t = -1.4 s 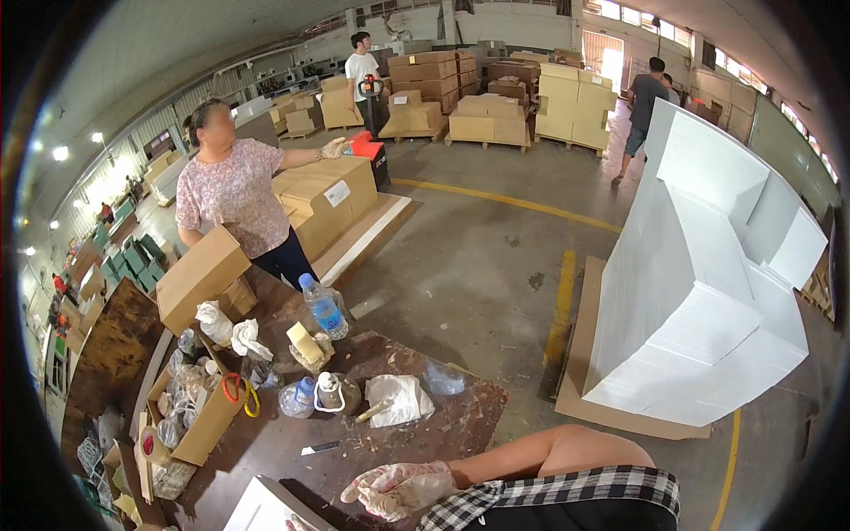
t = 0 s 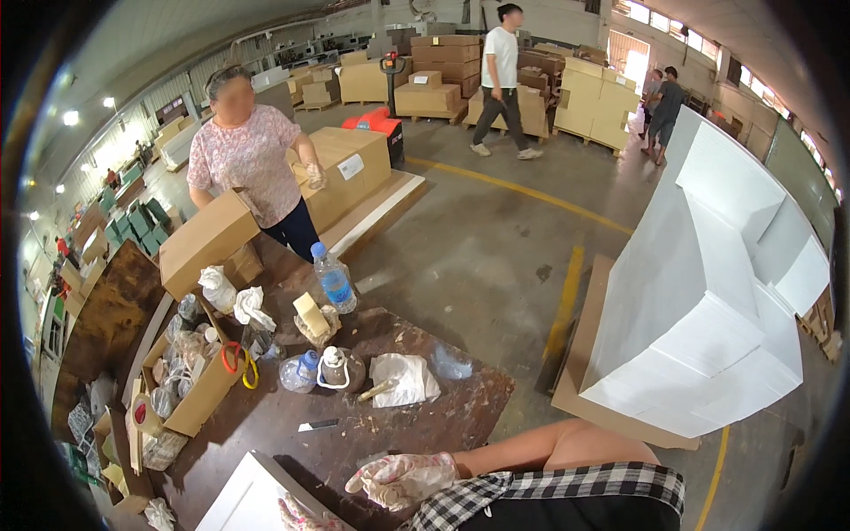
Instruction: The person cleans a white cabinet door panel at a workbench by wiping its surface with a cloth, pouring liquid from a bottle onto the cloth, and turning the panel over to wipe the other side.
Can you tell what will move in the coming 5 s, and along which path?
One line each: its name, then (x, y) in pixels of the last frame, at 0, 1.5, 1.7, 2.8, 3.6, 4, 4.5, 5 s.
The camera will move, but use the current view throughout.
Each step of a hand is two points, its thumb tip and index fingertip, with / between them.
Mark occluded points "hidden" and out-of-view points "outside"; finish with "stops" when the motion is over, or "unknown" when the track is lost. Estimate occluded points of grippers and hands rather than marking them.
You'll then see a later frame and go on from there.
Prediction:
off-white wiping cloth: (392, 493) (390, 475) (426, 346) (545, 136) (420, 460) (418, 481) (428, 480) (403, 490)
left hand: (323, 516)/(289, 500) (326, 512)/(286, 497) (322, 512)/(280, 497) (323, 510)/(282, 491) (332, 506)/(290, 489) (330, 518)/(286, 502) (330, 509)/(288, 490) (312, 522)/(269, 516)
right hand: (379, 480)/(349, 487) (371, 455)/(344, 466) (436, 286)/(415, 287) (556, 98)/(552, 109) (399, 434)/(373, 443) (398, 467)/(369, 474) (412, 456)/(385, 467) (370, 459)/(350, 470)

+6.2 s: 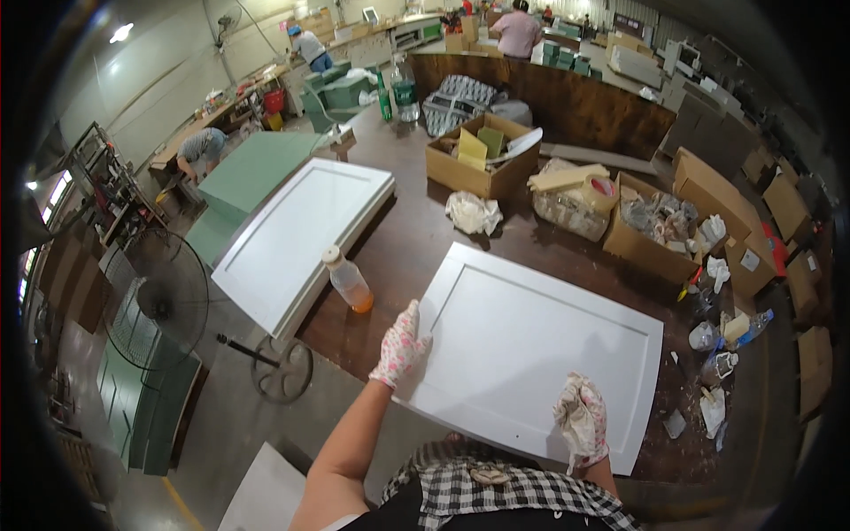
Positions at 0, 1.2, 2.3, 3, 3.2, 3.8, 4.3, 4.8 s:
white cabinet door panel: (538, 358) (538, 358) (538, 358) (538, 358) (538, 358) (533, 355) (535, 361) (555, 365)
off-white wiping cloth: (574, 418) (461, 293) (465, 260) (410, 362) (406, 378) (413, 407) (608, 473) (636, 481)
left hand: (426, 338)/(410, 304) (407, 359)/(413, 332) (372, 339)/(350, 316) (382, 322)/(385, 304) (422, 320)/(425, 294) (439, 331)/(432, 292) (435, 328)/(428, 288) (418, 326)/(419, 288)
right hand: (587, 384)/(574, 374) (462, 298)/(462, 290) (462, 262)/(455, 255) (413, 366)/(401, 360) (408, 383)/(397, 378) (421, 417)/(413, 407) (624, 452)/(626, 452) (642, 466)/(658, 456)

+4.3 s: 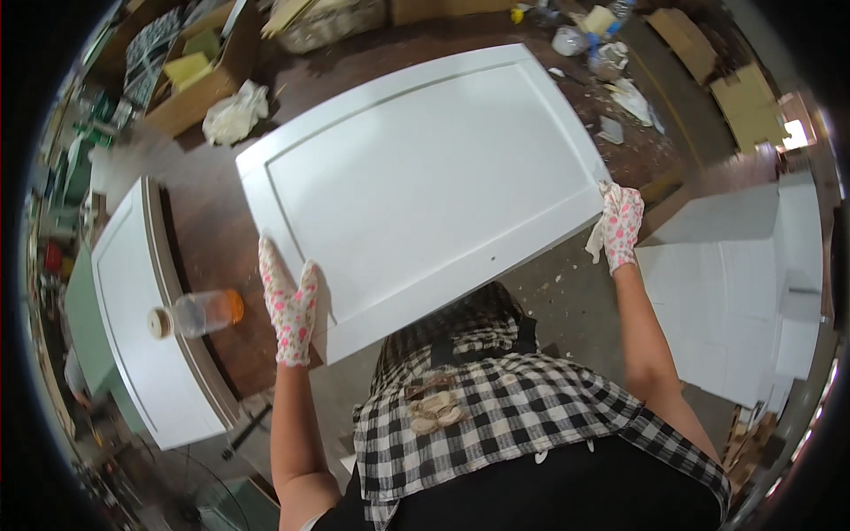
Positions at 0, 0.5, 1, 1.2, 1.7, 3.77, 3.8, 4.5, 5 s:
white cabinet door panel: (425, 192) (456, 175) (436, 180) (434, 182) (438, 186) (395, 197) stops
off-white wiping cloth: (599, 228) (623, 213) (577, 160) (548, 137) (541, 103) (389, 207) (393, 211) (323, 226) (343, 230)
clear bottle of orange liquid: (199, 313) (199, 313) (199, 313) (199, 313) (199, 313) (205, 324) (204, 320) (277, 295) (286, 295)
left hand: (308, 267)/(263, 242) (294, 283)/(256, 253) (255, 243)/(221, 245) (250, 254)/(220, 255) (257, 265)/(226, 261) (241, 310)/(201, 331) (239, 307)/(203, 324) (291, 326)/(250, 312) (294, 328)/(262, 317)
right hand: (596, 199)/(596, 198) (614, 197)/(621, 178) (583, 163)/(585, 157) (549, 138)/(554, 130) (542, 98)/(540, 100) (375, 193)/(368, 190) (379, 200)/(373, 196) (297, 212)/(292, 200) (325, 208)/(318, 208)

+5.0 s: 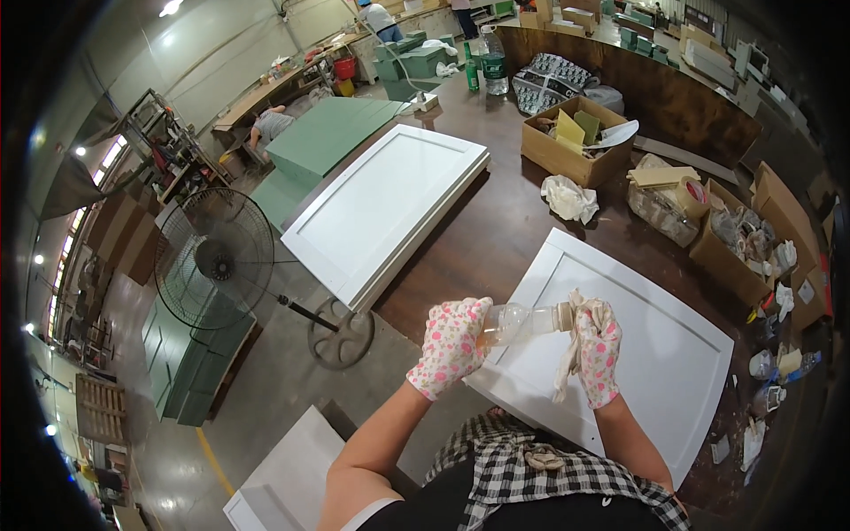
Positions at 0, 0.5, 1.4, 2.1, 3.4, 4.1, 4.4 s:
white cabinet door panel: (614, 352) (614, 352) (598, 344) (602, 348) (609, 372) (610, 369) (617, 373)
off-white wiping cloth: (574, 335) (577, 310) (493, 340) (531, 291) (561, 251) (722, 378) (712, 382)
clear bottle of orange liquid: (518, 323) (520, 289) (445, 264) stops
left hand: (490, 337)/(488, 311) (487, 301)/(491, 269) (498, 383)/(446, 352) (504, 389)/(473, 361) (503, 372)/(503, 335) (479, 357)/(486, 320) (497, 316)/(502, 283)
right hand: (580, 315)/(578, 310) (584, 281)/(579, 267) (495, 344)/(487, 344) (524, 310)/(514, 300) (567, 244)/(569, 239) (738, 351)/(738, 350) (725, 363)/(725, 362)

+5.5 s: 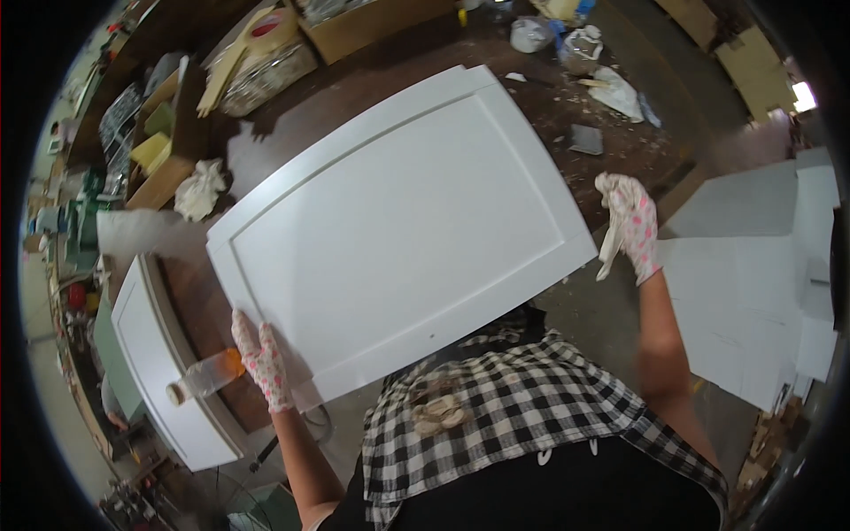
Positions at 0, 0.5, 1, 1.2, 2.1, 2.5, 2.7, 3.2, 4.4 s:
white cabinet door panel: (396, 228) (404, 213) (316, 117) (324, 141) (386, 234) (393, 245) (381, 256) (385, 251) (157, 395)
off-white wiping cloth: (610, 228) (598, 175) (616, 122) (593, 133) (529, 144) (243, 214) (244, 270) (624, 231) (200, 409)
left hand: (260, 326)/(236, 311) (256, 311)/(239, 289) (144, 317)/(136, 288) (135, 332)/(130, 291) (274, 353)/(267, 321) (294, 346)/(278, 316) (288, 350)/(277, 324) (268, 351)/(271, 332) (226, 482)/(219, 465)
right hand: (612, 193)/(608, 183) (575, 135)/(571, 118) (616, 79)/(618, 54) (593, 88)/(598, 63) (516, 107)/(513, 84) (238, 211)/(241, 211) (252, 275)/(240, 273) (615, 239)/(621, 238) (164, 401)/(162, 379)

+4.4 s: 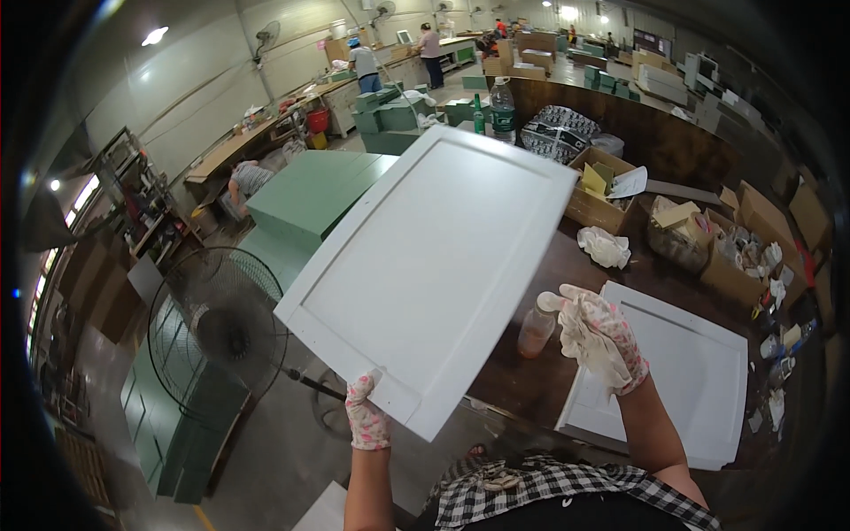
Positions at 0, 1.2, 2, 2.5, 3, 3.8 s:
off-white wiping cloth: (591, 342) (626, 397) (682, 410) (677, 364) (628, 358) (637, 343)
clear bottle of orange liquid: (537, 328) (537, 328) (537, 328) (537, 328) (526, 328) (619, 333)
left hand: (362, 377)/(374, 362) (463, 383)/(474, 367) (576, 395)/(566, 354) (519, 386)/(501, 371) (533, 353)/(502, 333) (563, 370)/(562, 331)
right hand: (592, 305)/(569, 291) (636, 370)/(632, 366) (688, 394)/(689, 387) (677, 350)/(674, 342) (626, 358)/(624, 346) (640, 318)/(633, 312)

